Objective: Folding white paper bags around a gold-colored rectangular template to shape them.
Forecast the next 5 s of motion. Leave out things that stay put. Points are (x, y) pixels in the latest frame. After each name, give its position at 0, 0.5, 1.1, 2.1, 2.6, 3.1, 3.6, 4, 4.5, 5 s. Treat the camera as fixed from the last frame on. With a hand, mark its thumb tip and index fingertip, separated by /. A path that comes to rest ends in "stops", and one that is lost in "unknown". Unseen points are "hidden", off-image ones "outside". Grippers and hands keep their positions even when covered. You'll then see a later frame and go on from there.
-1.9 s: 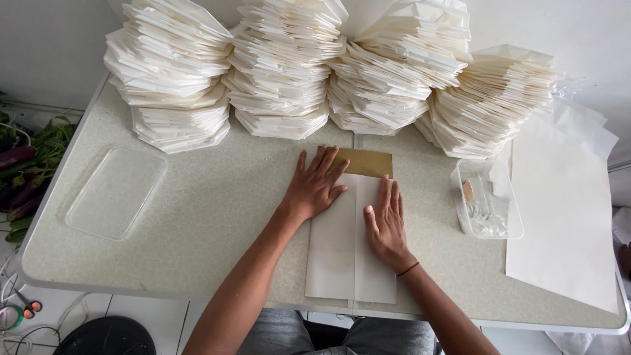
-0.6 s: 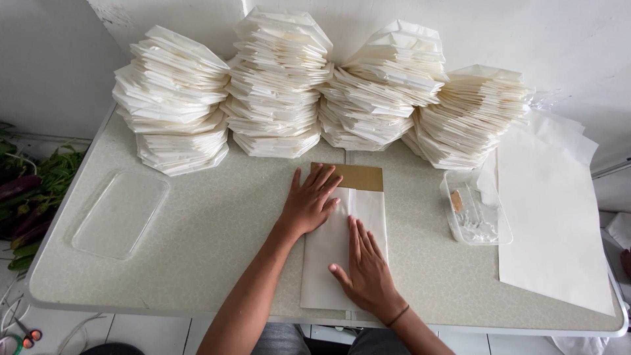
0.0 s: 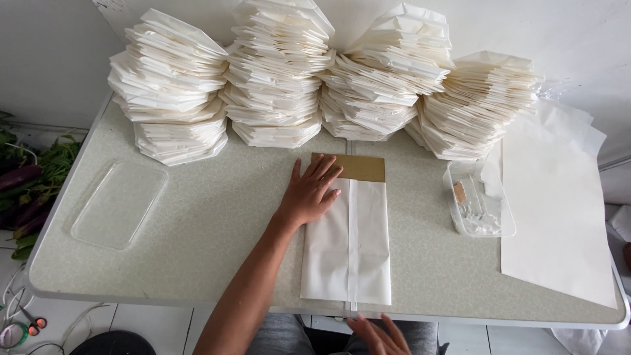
left hand: (338, 191)/(340, 168) (334, 187)/(338, 170) (331, 186)/(337, 172) (329, 187)/(338, 180) (343, 311)/(344, 261) (333, 292)/(341, 261) (328, 261)/(334, 253) (350, 249)/(336, 244) (332, 263)/(332, 229) (330, 256)/(330, 227)
right hand: outside/(360, 316) (367, 308)/(383, 273) (357, 303)/(362, 295) (363, 295)/(369, 263) (389, 296)/(373, 247) (390, 296)/(373, 244) (356, 262)/(376, 222) (360, 284)/(361, 259) (356, 270)/(348, 236) (375, 260)/(399, 219)

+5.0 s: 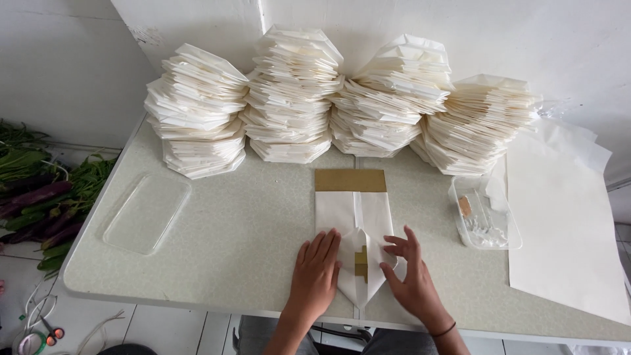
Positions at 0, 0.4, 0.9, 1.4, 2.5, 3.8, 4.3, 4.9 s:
left hand: (338, 263)/(339, 235) (346, 239)/(340, 240) (352, 233)/(349, 234) (362, 235)/(358, 228) (357, 226)/(361, 220) (344, 259)/(344, 234) (347, 256)/(345, 229) (350, 248)/(348, 224)
right hand: (382, 267)/(404, 227) (367, 245)/(385, 206) (364, 235)/(374, 203) (357, 243)/(377, 206) (364, 233)/(377, 206) (373, 245)/(383, 211) (366, 269)/(372, 231) (367, 269)/(370, 232)

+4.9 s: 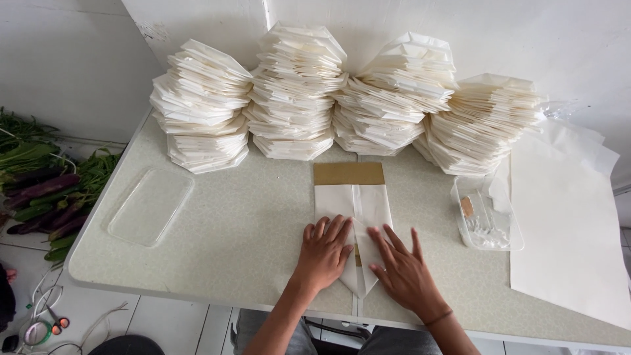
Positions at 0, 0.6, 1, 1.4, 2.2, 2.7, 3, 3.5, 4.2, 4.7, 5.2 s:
white paper bag: (354, 234) (356, 233) (356, 234) (354, 232) (354, 238) (357, 256) (359, 261) (360, 260) stops
gold rectangular template: (349, 174) (349, 174) (349, 174) (349, 174) (354, 177) (360, 196) stops
left hand: (351, 245)/(350, 221) (352, 244)/(350, 218) (352, 243)/(350, 218) (347, 254)/(339, 223) (346, 326)/(353, 304) (348, 321)/(350, 316) (343, 310)/(346, 315) (348, 298)/(347, 302) (351, 288)/(344, 251) (369, 286)/(371, 264) (372, 280)/(376, 268)
right hand: (368, 266)/(371, 229) (357, 342)/(372, 290) (370, 273)/(368, 240) (359, 245)/(356, 213) (360, 252)/(359, 218) (362, 280)/(360, 242) (368, 311)/(368, 269) (367, 303)/(380, 271) (360, 292)/(381, 242) (358, 290)/(380, 233) (358, 290)/(379, 233)

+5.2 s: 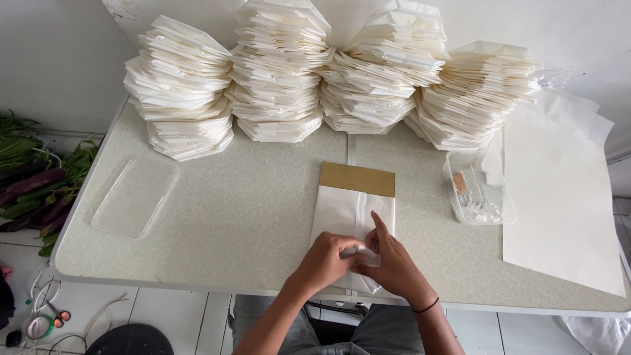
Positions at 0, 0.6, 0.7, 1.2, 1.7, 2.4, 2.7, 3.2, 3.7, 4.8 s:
left hand: (365, 260)/(369, 248) (341, 245)/(345, 240) (335, 249)/(345, 249) (334, 269)/(344, 260) (334, 303)/(349, 276) (346, 273)/(347, 271) (344, 266)/(342, 270) (349, 264)/(347, 256) (346, 303)/(345, 267) (339, 305)/(318, 258)
right hand: (352, 270)/(372, 212) (362, 250)/(378, 214) (368, 255)/(376, 217) (373, 272)/(355, 259) (355, 315)/(364, 261) (356, 274)/(372, 238) (352, 270)/(369, 235) (354, 264)/(355, 215) (348, 315)/(358, 273) (360, 299)/(386, 255)

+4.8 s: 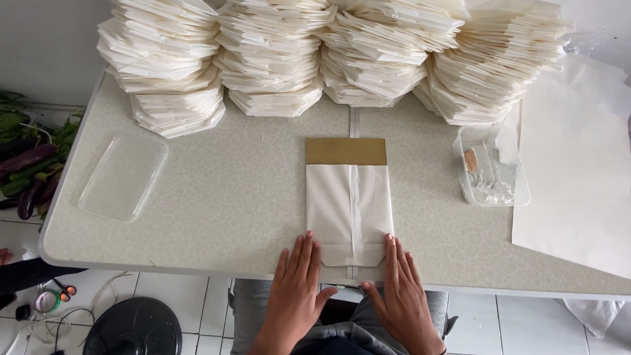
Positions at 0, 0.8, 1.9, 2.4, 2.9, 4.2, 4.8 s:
white paper bag: (349, 214) (350, 214) (347, 213) (353, 209) (355, 214) (363, 130) (364, 150)
gold rectangular template: (346, 151) (346, 151) (346, 151) (346, 151) (325, 157) (301, 128) (305, 135)
left hand: (340, 288)/(318, 242) (337, 300)/(329, 255) (333, 298)/(340, 260) (340, 297)/(348, 260) (363, 276)/(360, 258) (308, 127)/(302, 113) (309, 128)/(305, 119)
right hand: (362, 283)/(390, 239) (352, 302)/(374, 254) (327, 227)/(347, 182) (370, 289)/(391, 255) (380, 249)/(449, 229) (415, 132)/(438, 115) (458, 126)/(434, 134)

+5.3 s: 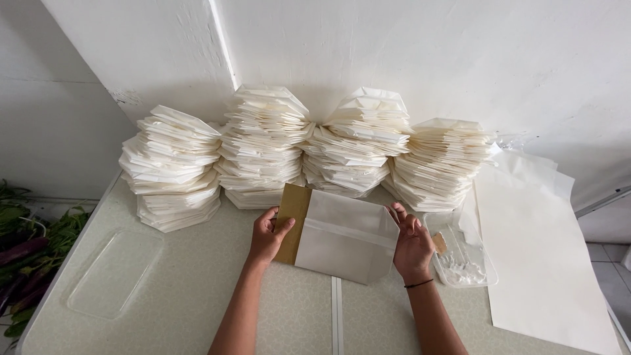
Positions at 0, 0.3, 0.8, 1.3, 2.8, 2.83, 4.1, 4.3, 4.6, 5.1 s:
white paper bag: (345, 237) (346, 237) (345, 236) (347, 237) (341, 219) stops
gold rectangular template: (293, 225) (292, 224) (291, 224) (292, 224) (282, 217) stops
left hand: (294, 222)/(290, 213) (294, 222)/(290, 212) (295, 221)/(291, 212) (294, 222)/(290, 212) (283, 214)/(277, 204) stops
right hand: (420, 223)/(415, 235) (412, 228)/(413, 235) (411, 235)/(413, 232) (414, 232)/(407, 224) (394, 221)/(402, 198) (396, 219)/(402, 198) (410, 215)/(417, 196) (404, 218)/(417, 197) (392, 221)/(422, 197) (387, 231)/(421, 198)

